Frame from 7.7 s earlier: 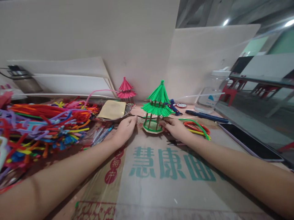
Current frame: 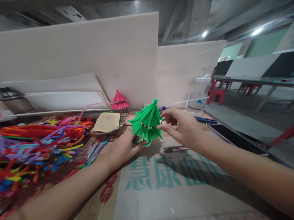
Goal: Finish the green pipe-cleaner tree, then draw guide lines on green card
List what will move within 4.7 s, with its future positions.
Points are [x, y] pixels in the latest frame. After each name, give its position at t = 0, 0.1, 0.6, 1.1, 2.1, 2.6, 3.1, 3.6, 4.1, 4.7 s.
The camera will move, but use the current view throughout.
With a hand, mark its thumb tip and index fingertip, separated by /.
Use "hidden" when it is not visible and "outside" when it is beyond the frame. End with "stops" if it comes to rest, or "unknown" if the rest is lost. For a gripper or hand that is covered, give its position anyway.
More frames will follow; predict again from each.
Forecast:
green pipe-cleaner tree: [147, 123] [148, 124] [149, 124] [144, 121] [142, 122] [134, 103] stops
small thread snips: [175, 149] [175, 149] [175, 149] [175, 149] [175, 149] [175, 149] [175, 149] [175, 149] [172, 148] [175, 140]
left hand: [144, 141]/[143, 134] [145, 142]/[144, 133] [146, 142]/[144, 132] [142, 138]/[137, 138] [140, 139]/[138, 135] [140, 140]/[132, 127] [138, 141]/[136, 129] [138, 138]/[137, 129] [137, 135]/[139, 137] [201, 205]/[195, 174]
right hand: [158, 124]/[160, 119] [158, 124]/[159, 117] [160, 126]/[162, 131] [165, 118]/[162, 119] [133, 105]/[137, 107] [136, 85]/[137, 87] [131, 92]/[134, 90] [145, 90]/[147, 93] [177, 150]/[174, 146] [181, 132]/[178, 137]

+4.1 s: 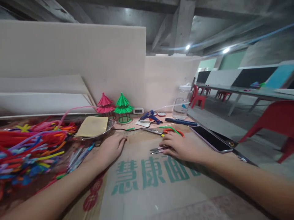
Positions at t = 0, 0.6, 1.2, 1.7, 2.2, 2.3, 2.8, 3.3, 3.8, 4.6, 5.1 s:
small thread snips: [159, 150] [162, 143] [156, 148] [150, 153] hidden hidden hidden hidden hidden hidden hidden
printed cardboard mat: [153, 178] [153, 178] [153, 178] [153, 178] [153, 178] [153, 178] [153, 178] [153, 178] [154, 183] outside outside
left hand: [125, 140]/[128, 142] [181, 200]/[178, 173] [151, 152]/[147, 145] [139, 155]/[136, 154] [88, 159]/[85, 152] [87, 156]/[84, 154] [107, 157]/[110, 151] [103, 151]/[102, 149] [96, 154]/[100, 144] [108, 158]/[108, 151] unknown
right hand: [163, 152]/[161, 149] [167, 135]/[164, 140] [162, 151]/[156, 146] [161, 156]/[155, 147] [160, 155]/[155, 149] [160, 155]/[155, 151] [161, 152]/[159, 153] [130, 173]/[126, 169] outside outside outside

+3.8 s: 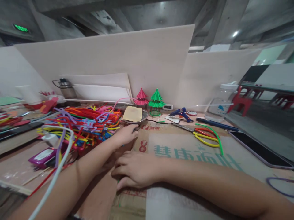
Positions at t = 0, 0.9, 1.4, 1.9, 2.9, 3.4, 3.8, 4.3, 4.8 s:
printed cardboard mat: [184, 166] [176, 181] [176, 183] [177, 185] stops
stack of coloured card: hidden [138, 191] [138, 193] [138, 195] [141, 191] [142, 189] [150, 194] [147, 195] [148, 193]
left hand: [137, 132]/[138, 126] [146, 137]/[145, 133] unknown
right hand: [113, 195]/[113, 178] [149, 154]/[163, 165] [147, 157]/[163, 163] [146, 166]/[162, 170] [146, 170]/[161, 169] [147, 170]/[162, 169] [149, 169]/[160, 171] [150, 169]/[162, 171] [151, 170]/[160, 170]

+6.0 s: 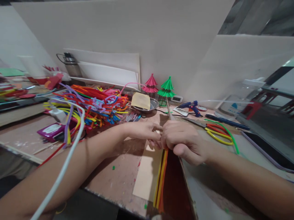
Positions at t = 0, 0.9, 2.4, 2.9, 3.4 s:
printed cardboard mat: [186, 174] [185, 174] [191, 150] [215, 157] [215, 157]
light green card sheet: hidden [155, 172] [146, 52] [196, 97] [243, 90]
right hand: [177, 156]/[176, 157] [177, 156]/[178, 156] [136, 161]/[143, 155] [253, 103]/[268, 66] [282, 76]/[275, 81]

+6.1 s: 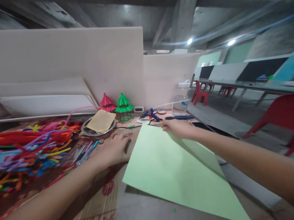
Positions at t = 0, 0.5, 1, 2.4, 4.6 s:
light green card sheet: [177, 171] [158, 177] [163, 181] [152, 178] [152, 178]
right hand: [164, 128]/[164, 130] [148, 140]/[149, 140] [150, 143]/[147, 142] unknown

